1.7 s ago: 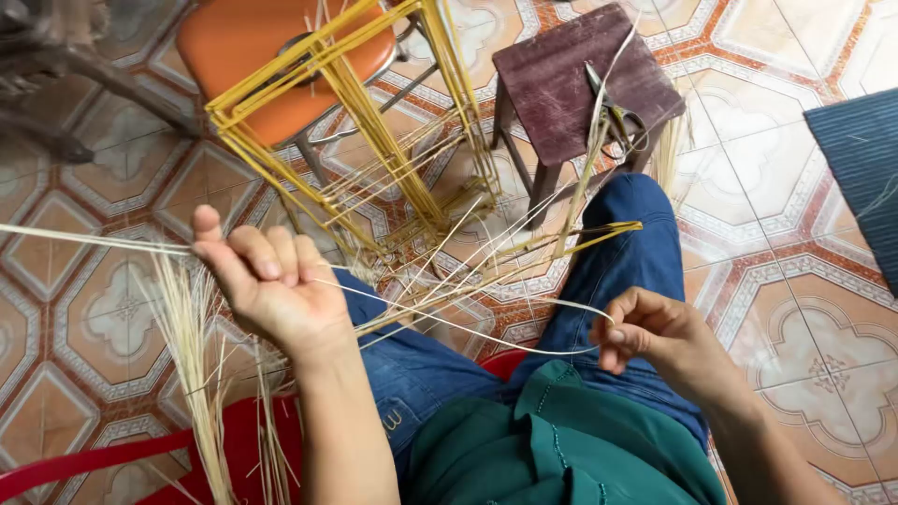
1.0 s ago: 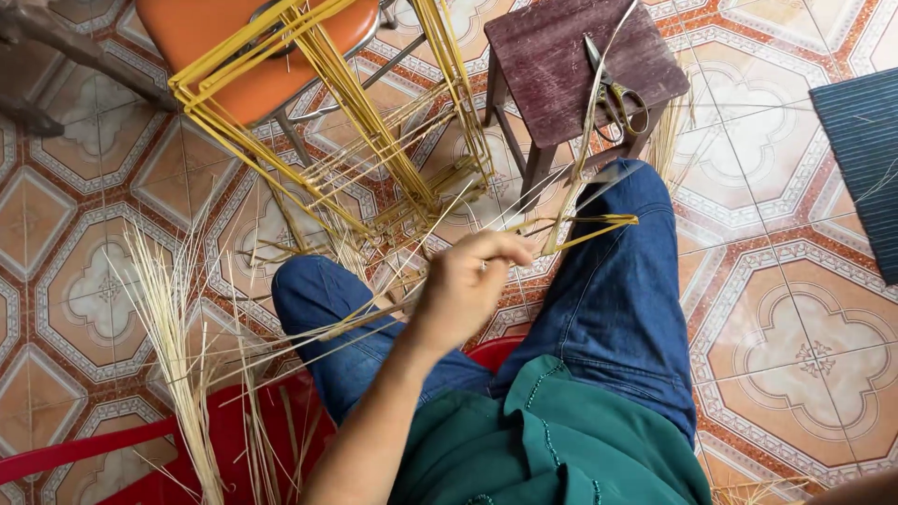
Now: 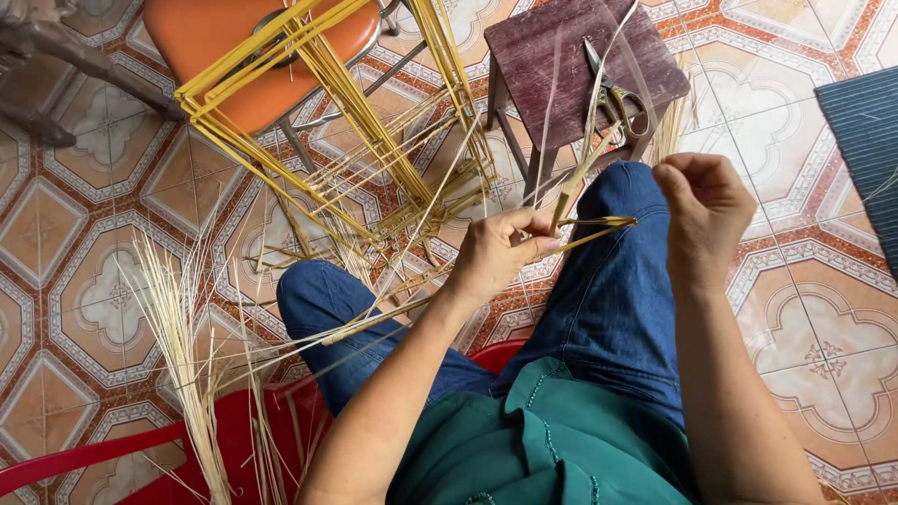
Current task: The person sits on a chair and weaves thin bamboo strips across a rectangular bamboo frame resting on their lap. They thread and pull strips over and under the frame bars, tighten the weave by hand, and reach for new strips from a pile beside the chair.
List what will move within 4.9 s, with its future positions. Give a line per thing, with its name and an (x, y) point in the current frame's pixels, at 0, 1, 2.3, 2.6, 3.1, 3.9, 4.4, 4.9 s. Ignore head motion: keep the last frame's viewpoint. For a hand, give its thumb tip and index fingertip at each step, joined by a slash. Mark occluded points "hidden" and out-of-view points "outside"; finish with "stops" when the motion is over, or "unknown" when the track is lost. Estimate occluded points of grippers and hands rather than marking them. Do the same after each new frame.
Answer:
thin pale bamboo strip: (540, 175) (542, 245) (559, 253) stops
short flat binding strip: (575, 180) (563, 201) (569, 232) (571, 265) (595, 284) (594, 203) (559, 195) (588, 267)
left hand: (556, 244)/(552, 235) (556, 236)/(544, 230) (560, 239)/(546, 241) (539, 260)/(549, 244) (552, 256)/(543, 248) (553, 258)/(556, 238) (551, 254)/(550, 242) (542, 259)/(558, 238)
right hand: (648, 172)/(654, 171) (581, 242)/(585, 228) (566, 269)/(562, 242) (567, 275)/(560, 264) (592, 311)/(601, 290) (634, 181)/(593, 177) (583, 273)/(577, 248) (601, 279)/(591, 284)

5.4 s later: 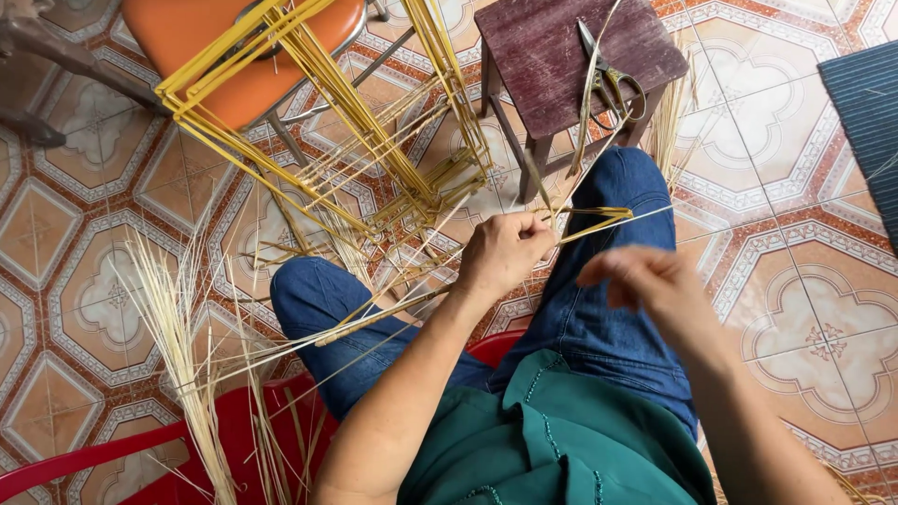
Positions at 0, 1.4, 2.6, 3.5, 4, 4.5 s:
short flat binding strip: (537, 182) (607, 277) (588, 258) (589, 225) (606, 258) (566, 212)
left hand: (555, 235)/(545, 238) (559, 211)/(556, 218) (561, 232)/(548, 235) (582, 233)/(577, 232) (560, 241)/(583, 225) (582, 228)/(574, 239)
right hand: (621, 250)/(594, 262) (609, 278)/(594, 283) (593, 255)/(584, 253) (612, 252)/(603, 238) (623, 264)/(616, 265) (651, 217)/(623, 234)

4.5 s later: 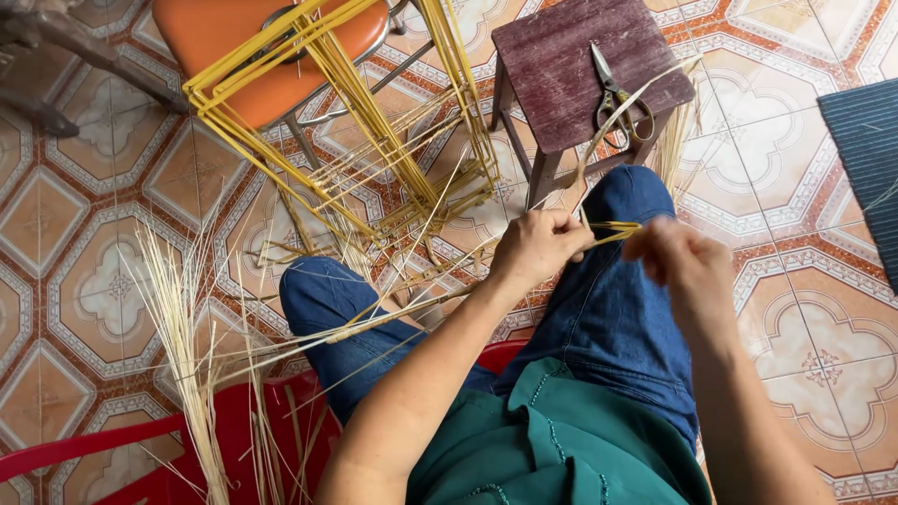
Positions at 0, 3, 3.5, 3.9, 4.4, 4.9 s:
thin pale bamboo strip: hidden outside (137, 499) (537, 304) (514, 308) (425, 298)
short flat binding strip: (582, 215) hidden (575, 280) stops
left hand: (589, 234)/(580, 245) outside outside (504, 348)/(513, 336) (392, 287)/(434, 273) (422, 298)/(448, 265)

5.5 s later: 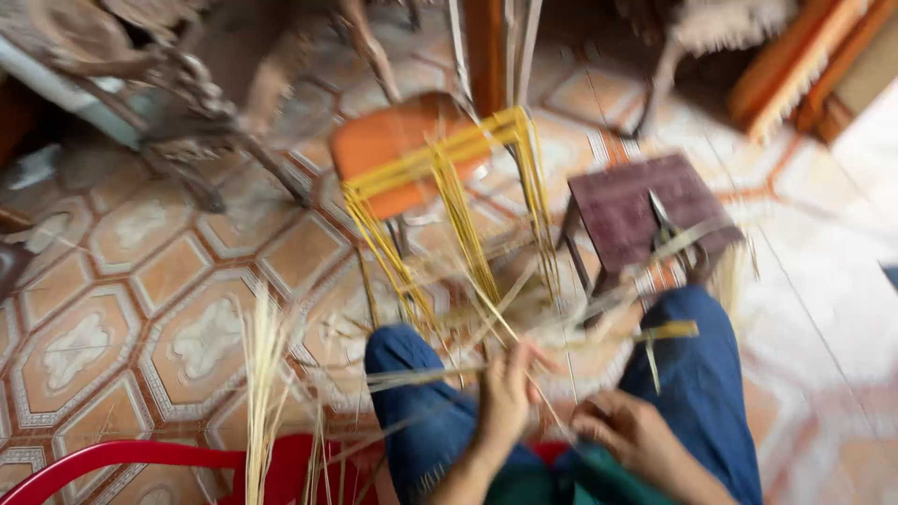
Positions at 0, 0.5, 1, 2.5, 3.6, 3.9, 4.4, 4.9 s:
yellow rectangular weaving frame: (547, 348) (547, 348) (527, 345) (525, 345) (519, 353) (517, 356) (524, 350) (529, 333)
thin pale bamboo strip: (526, 368) (581, 320) (617, 299) (645, 328) (637, 338) (636, 342) (640, 337) (635, 332)
short flat binding strip: (652, 362) (652, 362) (652, 362) (684, 374) (650, 350) (632, 314) (661, 348) (661, 307)
long flat binding strip: (666, 250) (666, 250) (666, 250) (666, 250) (666, 250) (666, 250) (666, 250) (676, 225)
left hand: (523, 342)/(544, 364) (565, 298)/(591, 316) (637, 338)/(646, 317) (642, 332)/(645, 320) (641, 328)/(630, 341) (642, 330)/(630, 341) (653, 339)/(653, 329) (654, 326)/(641, 330)
right hand: (577, 421)/(578, 421) (752, 374)/(742, 375) unknown

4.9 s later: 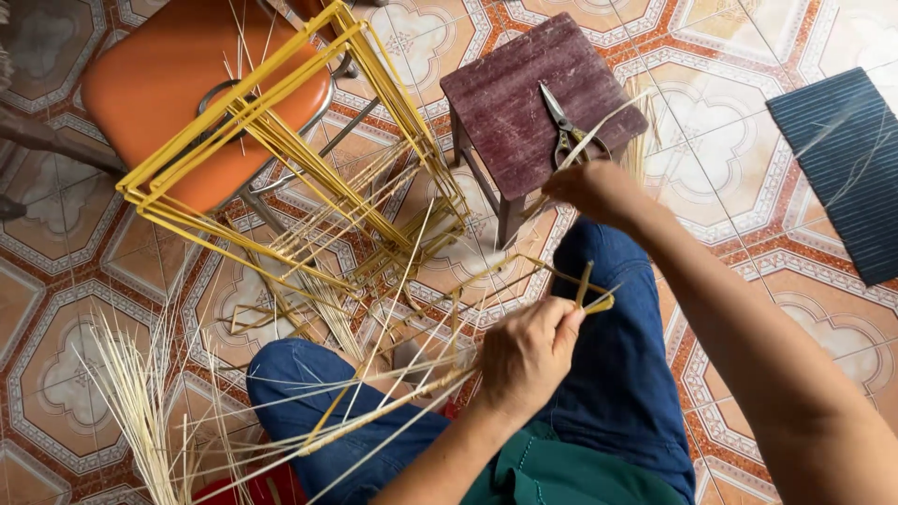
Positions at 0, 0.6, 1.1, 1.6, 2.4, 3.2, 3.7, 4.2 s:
long flat binding strip: (589, 137) (580, 152) (585, 151) (703, 227) (671, 283) (624, 278) (627, 315) (551, 276)
right hand: (557, 190)/(551, 186) (537, 205)/(533, 200) (541, 190)/(537, 188) (680, 251)/(678, 236) (661, 296)/(660, 288) (585, 306)/(589, 294) (629, 329)/(621, 304) (529, 261)/(525, 253)

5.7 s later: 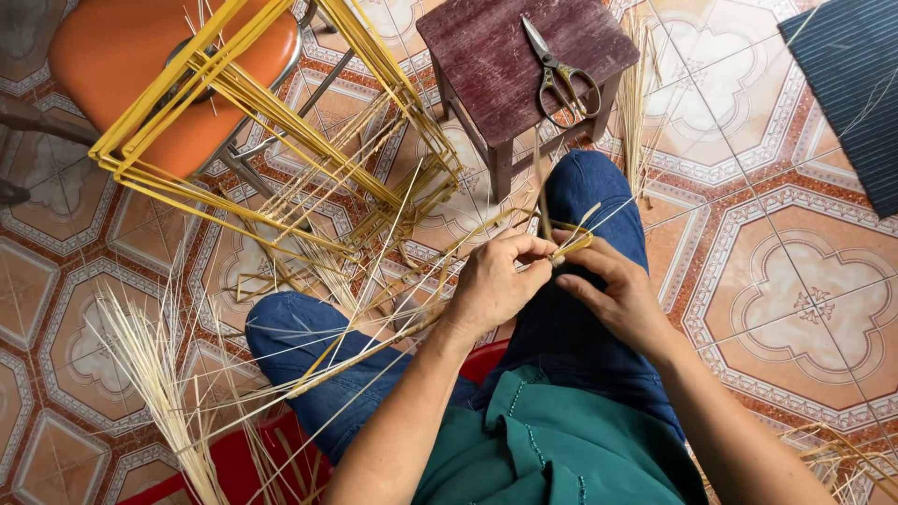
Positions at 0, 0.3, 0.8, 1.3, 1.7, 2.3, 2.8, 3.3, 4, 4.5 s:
thin pale bamboo strip: (544, 262) (540, 256) (542, 251) (548, 254) (547, 254) (552, 254) (556, 250) (566, 213) (527, 152) (538, 196)
long flat binding strip: (543, 203) (610, 282) (561, 132) (552, 154) (617, 272) (543, 141) (525, 205) (595, 284) (693, 262) (694, 263)
left hand: (545, 263)/(550, 250) (544, 260)/(552, 240) (554, 237)/(551, 245) (558, 238)/(551, 238) (549, 257)/(560, 237) (551, 234)/(546, 229) (544, 227)/(551, 237) (581, 190)/(582, 195) (549, 216)/(562, 213) (559, 225)/(581, 216)
right hand: (564, 280)/(564, 255) (615, 284)/(609, 300) (787, 192)/(712, 189) (568, 267)/(560, 234) (627, 269)/(618, 284) (624, 235)/(605, 243) (567, 269)/(556, 269) (599, 286)/(586, 300) (686, 234)/(648, 250) (687, 233)/(646, 247)

